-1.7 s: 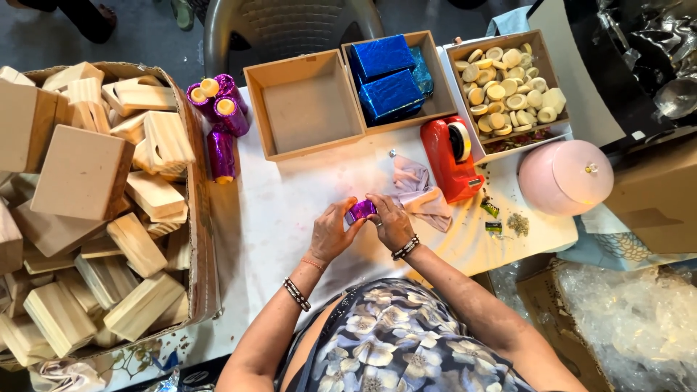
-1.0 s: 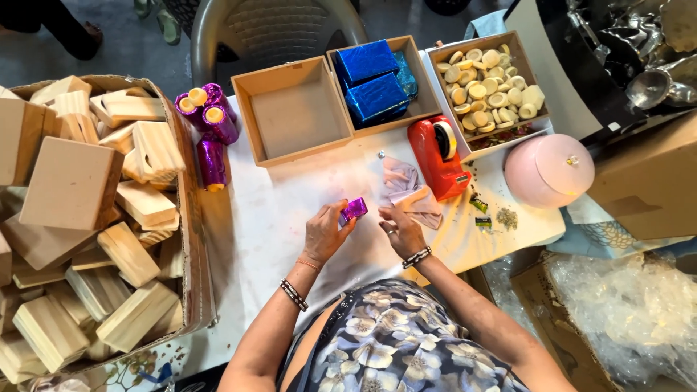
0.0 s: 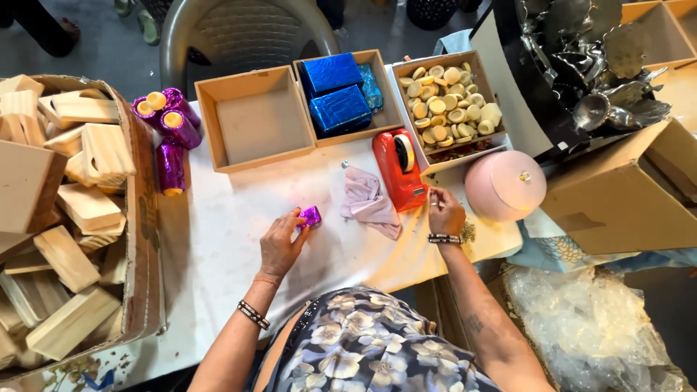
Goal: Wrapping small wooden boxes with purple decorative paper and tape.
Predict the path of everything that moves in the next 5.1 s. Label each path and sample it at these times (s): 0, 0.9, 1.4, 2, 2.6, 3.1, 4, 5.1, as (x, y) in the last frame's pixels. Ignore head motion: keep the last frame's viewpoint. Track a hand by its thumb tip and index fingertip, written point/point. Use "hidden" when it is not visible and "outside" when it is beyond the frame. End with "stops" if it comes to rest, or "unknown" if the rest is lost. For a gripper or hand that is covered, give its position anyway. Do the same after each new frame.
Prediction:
right hand: (431, 192)/(431, 189) (417, 177)/(417, 178) (420, 188)/(422, 185) (421, 200)/(425, 197) (428, 193)/(423, 202) (419, 198)/(418, 201) (322, 226)/(322, 229) (315, 228)/(318, 234)

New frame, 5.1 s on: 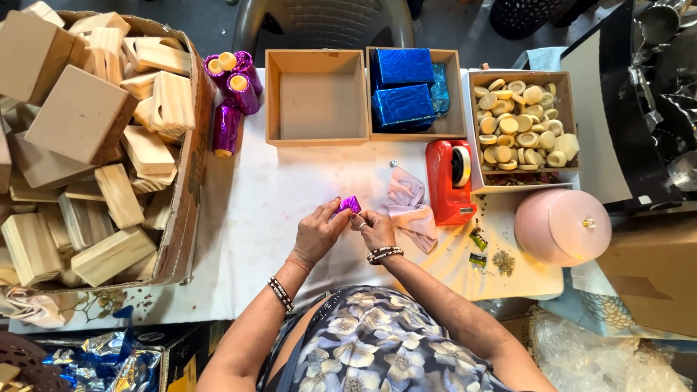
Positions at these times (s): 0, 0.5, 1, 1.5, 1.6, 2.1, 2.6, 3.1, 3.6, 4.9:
small box wrapped in purple foil: (347, 206) (349, 205) (347, 206) (331, 205) (333, 208) (346, 218) (363, 207) (402, 149) (453, 95) (443, 79)
left hand: (344, 219)/(347, 209) (346, 219)/(348, 209) (345, 222)/(346, 210) (317, 201)/(311, 191) (316, 202)/(311, 194) (320, 209)/(322, 211) (317, 215)/(318, 212) (307, 224)/(296, 201) (306, 229)/(297, 208) (307, 230)/(299, 209)
right hand: (352, 216)/(354, 222) (351, 214)/(353, 215) (374, 225)/(375, 228) (374, 232)/(378, 221) (368, 236)/(374, 215) (363, 233)/(369, 214) (383, 215)/(379, 212) (416, 168)/(412, 169) (455, 105)/(459, 116) (431, 104)/(446, 103)

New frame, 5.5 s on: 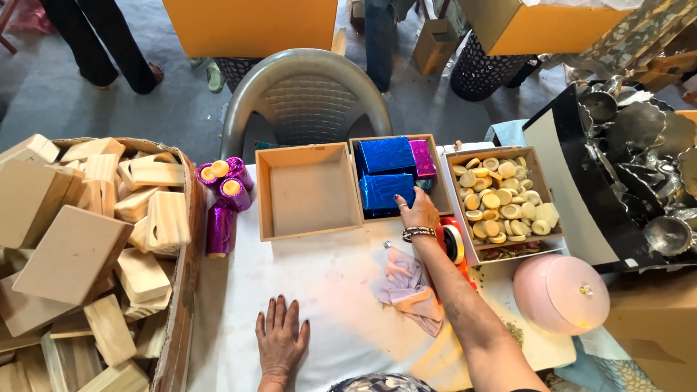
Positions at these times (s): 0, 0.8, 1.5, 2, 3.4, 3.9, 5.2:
pale pink cloth: (408, 289) (408, 289) (408, 289) (408, 289) (360, 312) (363, 310) (369, 312)
smooth brown wooden box: (71, 255) (71, 255) (71, 255) (71, 255) (71, 255) (71, 255) (217, 263)
left hand: (305, 323)/(294, 301) (305, 325)/(296, 301) (305, 324)/(295, 301) (306, 323)/(295, 302) (296, 344)/(289, 323) (248, 324)/(232, 309) (239, 285)/(175, 266)
right hand: (396, 196)/(418, 185) (394, 171)/(409, 160) (401, 187)/(417, 176) (380, 208)/(388, 186) (370, 331)/(362, 307) (372, 328)/(368, 310) (376, 330)/(373, 314)

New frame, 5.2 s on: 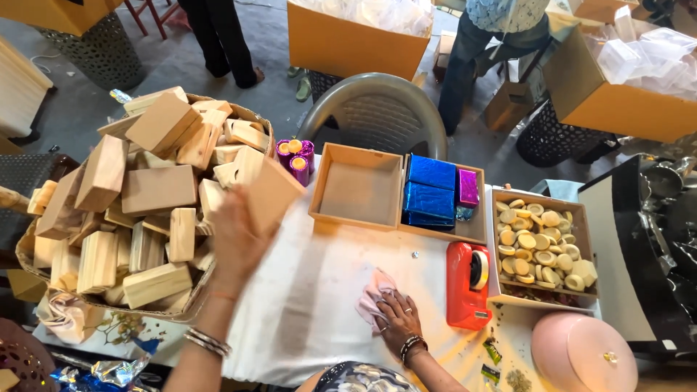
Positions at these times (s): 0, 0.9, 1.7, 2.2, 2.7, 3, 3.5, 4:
pale pink cloth: (377, 295) (394, 269) (370, 271) (327, 291) (353, 280) (365, 281) (357, 281) (367, 274)
smooth brown wooden box: (270, 194) (354, 291) (347, 295) (359, 290) (343, 298) stops
left hand: (278, 224)/(238, 188) (343, 323)/(327, 268) (340, 325)/(321, 276) (341, 324)/(320, 282) (338, 325)/(317, 283) stops
right hand: (378, 319)/(379, 303) (400, 270)/(399, 265) (373, 264)/(377, 262) (330, 299)/(327, 280) (350, 274)/(352, 262) (348, 289)/(341, 271) (333, 290)/(331, 277) (351, 266)/(352, 266)

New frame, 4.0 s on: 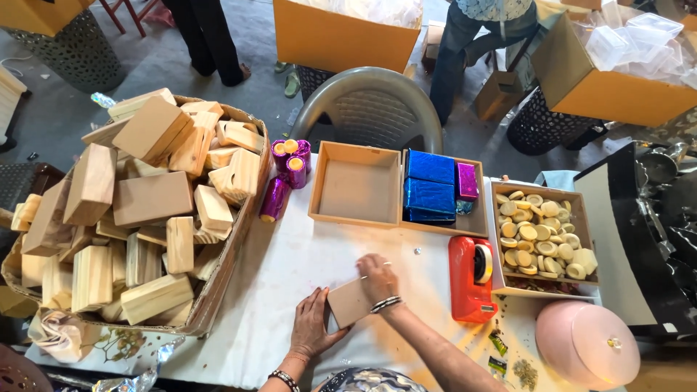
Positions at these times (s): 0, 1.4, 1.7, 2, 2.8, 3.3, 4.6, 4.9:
pale pink cloth: (376, 272) (342, 295) (378, 275) (329, 298) (326, 300) (383, 260) (349, 287) (378, 270)
smooth brown wooden box: (353, 302) (354, 294) (356, 294) (362, 290) (362, 291) (356, 295) stops
right hand: (359, 265)/(359, 265) (336, 285)/(337, 275) (374, 257)/(380, 261) (334, 302)/(333, 288) (324, 307)/(323, 285) (374, 263)/(383, 262) (344, 292)/(342, 276) (370, 269)/(371, 259)

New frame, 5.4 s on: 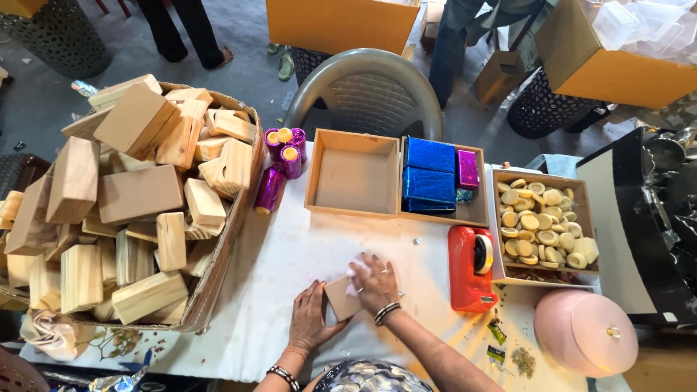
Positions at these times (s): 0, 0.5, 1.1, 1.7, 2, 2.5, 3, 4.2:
pale pink cloth: (359, 278) (330, 299) (379, 266) (371, 270) (356, 270) (376, 263) (329, 306) (392, 278)
right hand: (353, 280)/(350, 266) (335, 293)/(330, 280) (371, 265)/(377, 259) (369, 268)/(368, 257) (345, 277)/(346, 265) (371, 261)/(374, 255) (333, 307)/(326, 287) (390, 273)/(390, 266)

